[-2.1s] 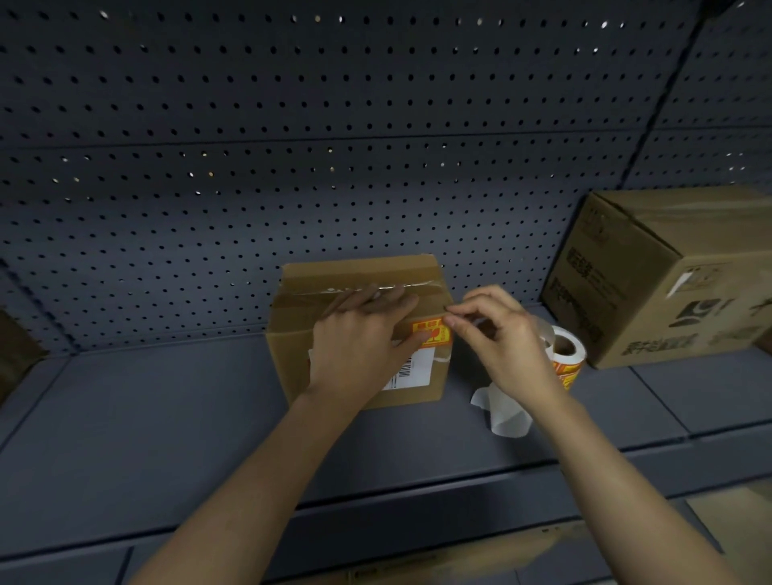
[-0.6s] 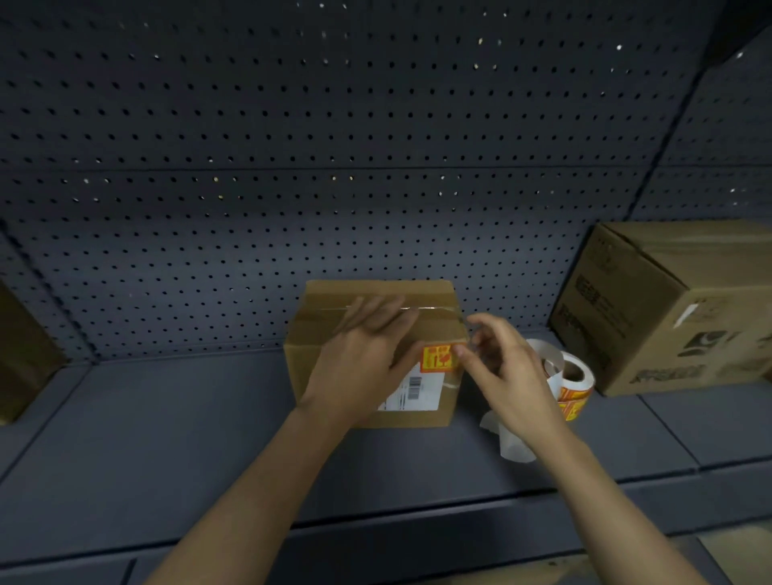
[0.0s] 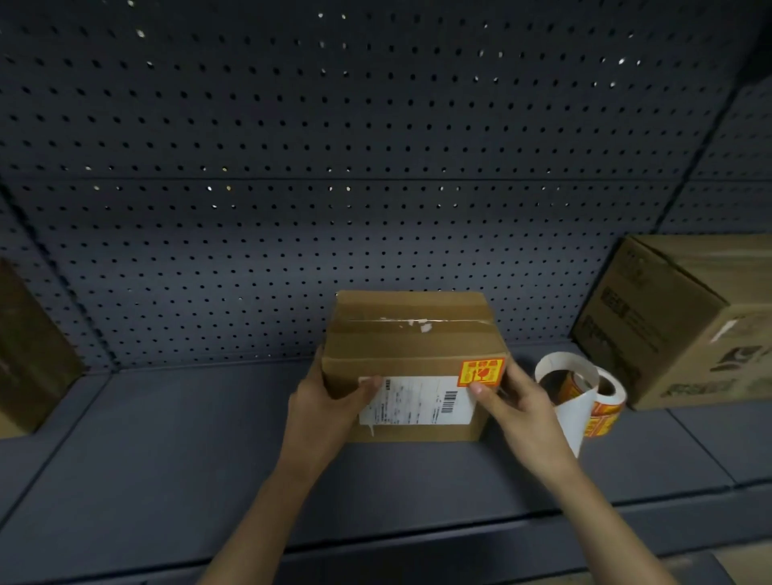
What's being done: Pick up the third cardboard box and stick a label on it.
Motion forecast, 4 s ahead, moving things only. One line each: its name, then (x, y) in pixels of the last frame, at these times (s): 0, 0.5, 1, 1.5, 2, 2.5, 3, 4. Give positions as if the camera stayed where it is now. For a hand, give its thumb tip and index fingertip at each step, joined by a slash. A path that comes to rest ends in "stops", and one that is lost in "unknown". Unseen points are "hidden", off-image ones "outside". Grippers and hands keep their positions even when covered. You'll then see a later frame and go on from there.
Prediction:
wide cardboard box with white shipping label: (414, 365) (470, 308) outside outside outside outside outside outside
yellow and red fragile sticker: (481, 372) (564, 335) outside outside outside outside outside outside
left hand: (379, 380)/(351, 350) (414, 327)/(398, 297) (673, 332)/(632, 305) outside outside outside outside outside/(744, 157)
right hand: (473, 386)/(472, 355) (548, 347)/(552, 315) outside outside outside outside outside outside

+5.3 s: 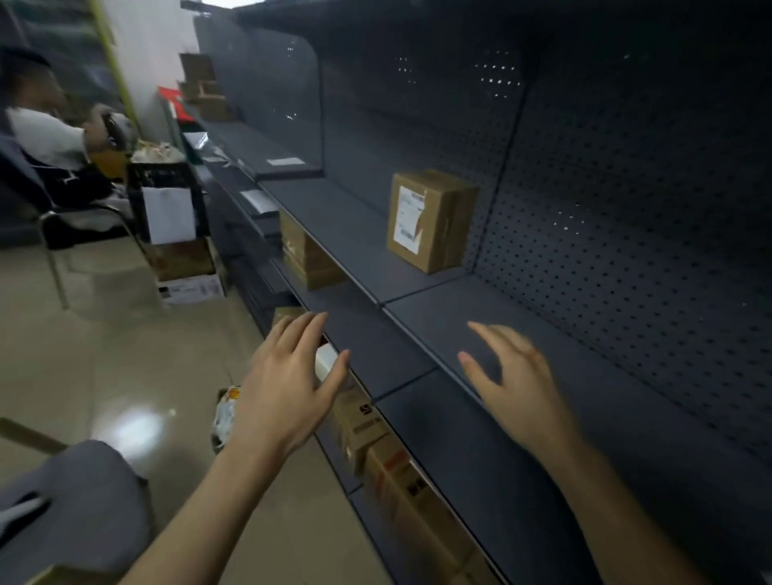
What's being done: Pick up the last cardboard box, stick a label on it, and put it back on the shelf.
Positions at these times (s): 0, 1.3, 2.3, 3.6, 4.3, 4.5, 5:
small cardboard box with torn shipping label: (431, 220) (431, 220) (458, 215) outside outside stops
left hand: (347, 349)/(325, 315) (387, 198)/(382, 186) (425, 202)/(428, 200) (762, 388)/outside (738, 380)/(703, 374) (730, 394)/(702, 378) (705, 404)/(674, 405)
right hand: (463, 353)/(468, 316) (426, 217)/(460, 210) (461, 226)/(483, 218) outside outside outside outside

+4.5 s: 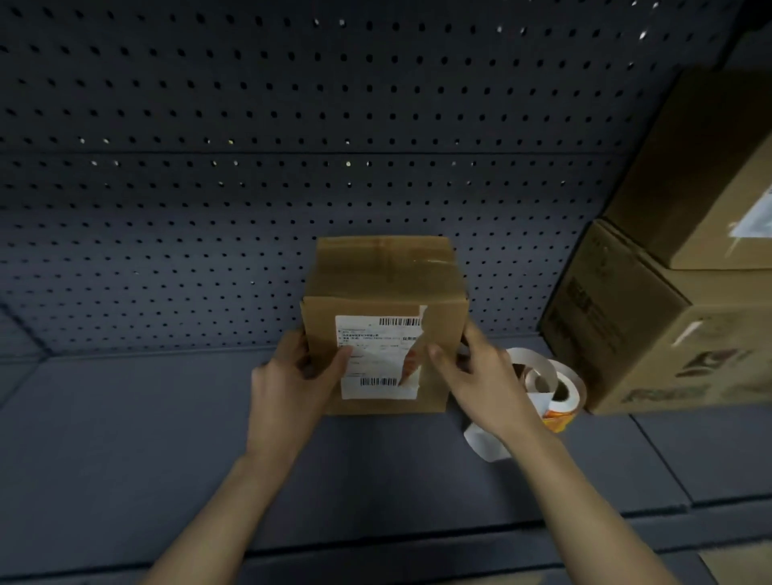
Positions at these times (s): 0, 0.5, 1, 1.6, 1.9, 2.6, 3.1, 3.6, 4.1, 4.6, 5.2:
roll of yellow fragile stickers with white backing strip: (557, 394) (525, 404) (535, 404) (523, 422) (527, 419) (528, 415) (524, 424) (554, 406) stops
yellow and red fragile sticker: hidden hidden hidden (506, 391) (499, 389) (522, 387) (512, 373) (448, 385) (449, 388) (448, 375) (455, 350)
left hand: (348, 348)/(325, 344) (340, 372)/(320, 396) (474, 416)/(470, 405) (494, 404)/(499, 398) (486, 403)/(499, 394) (462, 407)/(467, 408) (460, 401)/(461, 414) (435, 381)/(447, 389) (435, 373)/(449, 374) (431, 362)/(447, 361) (409, 343)/(409, 326)
right hand: (434, 344)/(434, 322) (507, 337)/(506, 323) (544, 377)/(535, 379) (524, 373)/(509, 373) (500, 393)/(496, 386) (545, 382)/(536, 381) (538, 372)/(533, 375) (450, 417)/(445, 409) (458, 396)/(458, 386) (474, 368)/(470, 366) (479, 342)/(476, 348)

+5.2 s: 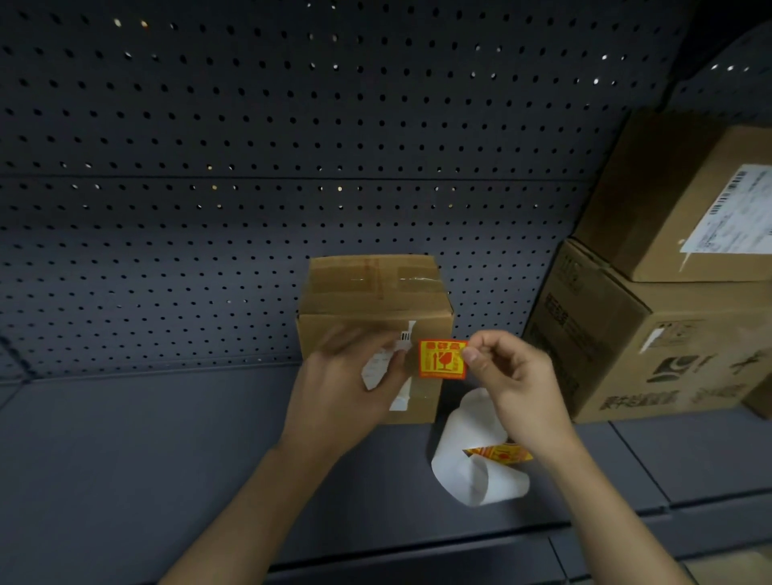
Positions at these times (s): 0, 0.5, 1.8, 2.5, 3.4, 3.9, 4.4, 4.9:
small cardboard box with torn shipping label: (374, 338) (374, 338) (374, 338) (374, 338) (374, 338) (375, 338) (355, 355) (348, 360)
yellow and red fragile sticker: (443, 358) (424, 343) (426, 331) (426, 331) (426, 332) (424, 331) (373, 363) (317, 365)
left hand: (400, 351)/(400, 336) (410, 336)/(397, 307) (406, 329)/(397, 300) (414, 326)/(398, 301) (411, 340)/(397, 300) (356, 356)/(325, 299) (330, 345)/(278, 312) (288, 346)/(281, 316)
right hand: (465, 350)/(462, 355) (445, 334)/(443, 336) (450, 329)/(448, 329) (438, 324)/(441, 305) (434, 338)/(444, 311) (436, 325)/(448, 291) (390, 389)/(409, 340) (431, 349)/(434, 316)

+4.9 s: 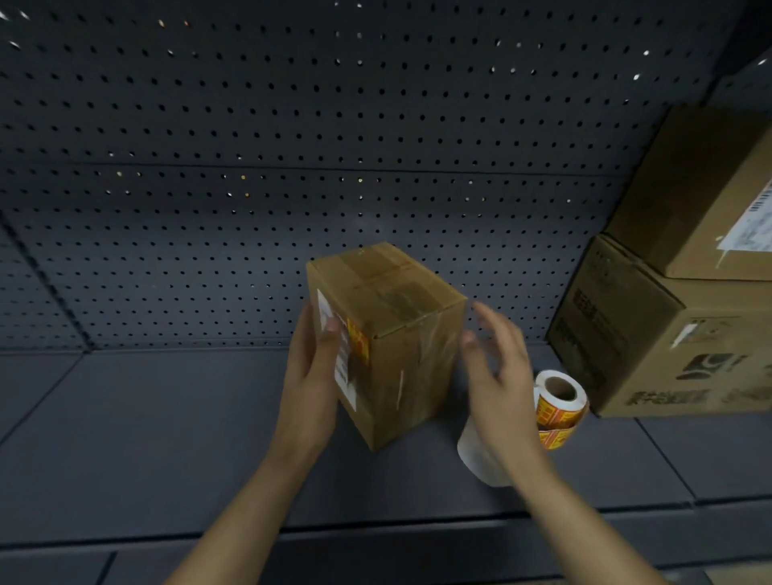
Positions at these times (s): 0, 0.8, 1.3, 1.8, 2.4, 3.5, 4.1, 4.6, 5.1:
small cardboard box with torn shipping label: (385, 340) (395, 353) (399, 351) (400, 342) (391, 335) stops
left hand: (334, 322)/(328, 294) (350, 293)/(359, 298) (334, 318)/(308, 286) (360, 331)/(348, 294) (338, 310)/(300, 285) (543, 413)/(531, 410) (502, 424)/(536, 412) (499, 429)/(540, 413) (509, 420)/(525, 415)
right hand: (464, 332)/(468, 302) (399, 390)/(422, 331) (469, 329)/(475, 300) (487, 305)/(490, 281) (461, 343)/(476, 301) (541, 413)/(531, 406) (544, 417)/(546, 395) (542, 414)/(535, 405) (532, 419)/(526, 409)

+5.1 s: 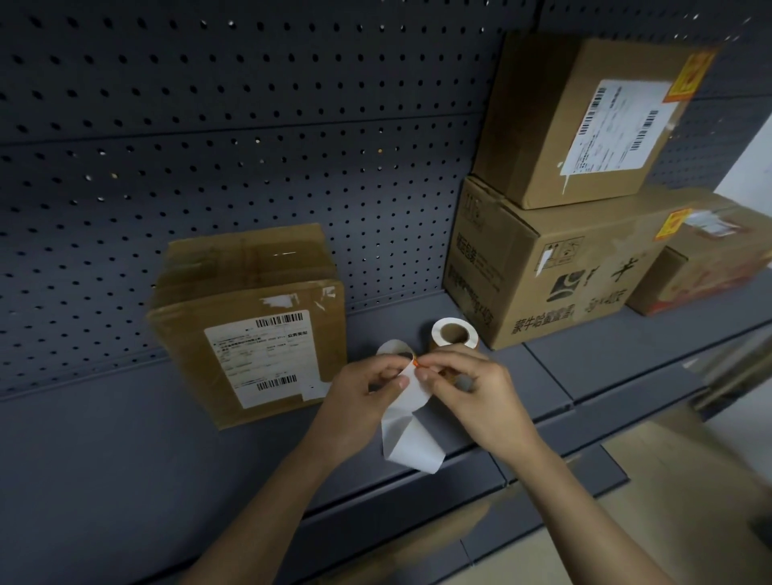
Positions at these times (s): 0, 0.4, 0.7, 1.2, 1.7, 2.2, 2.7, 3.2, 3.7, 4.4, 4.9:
roll of yellow fragile stickers with white backing strip: (452, 345) (450, 345) (438, 358) (447, 353) stops
yellow and red fragile sticker: (415, 363) (417, 369) (442, 340) (407, 361) (348, 365) (329, 370) (314, 353) (320, 337) (313, 311) (314, 306) (313, 304)
left hand: (403, 379)/(418, 370) (395, 379)/(413, 370) (370, 384)/(383, 374) (364, 356)/(381, 364) (329, 359)/(345, 366) (306, 360)/(324, 358) (301, 350)/(296, 338) (287, 348)/(269, 310) (290, 308)/(263, 280) stops
right hand: (423, 373)/(417, 365) (424, 365)/(418, 368) (466, 334)/(457, 334) (407, 349)/(406, 350) (346, 395)/(347, 383) (347, 367)/(350, 353) (334, 352)/(330, 353) (341, 335)/(336, 337) (333, 309)/(330, 309) (335, 306)/(333, 301) (342, 296)/(350, 300)

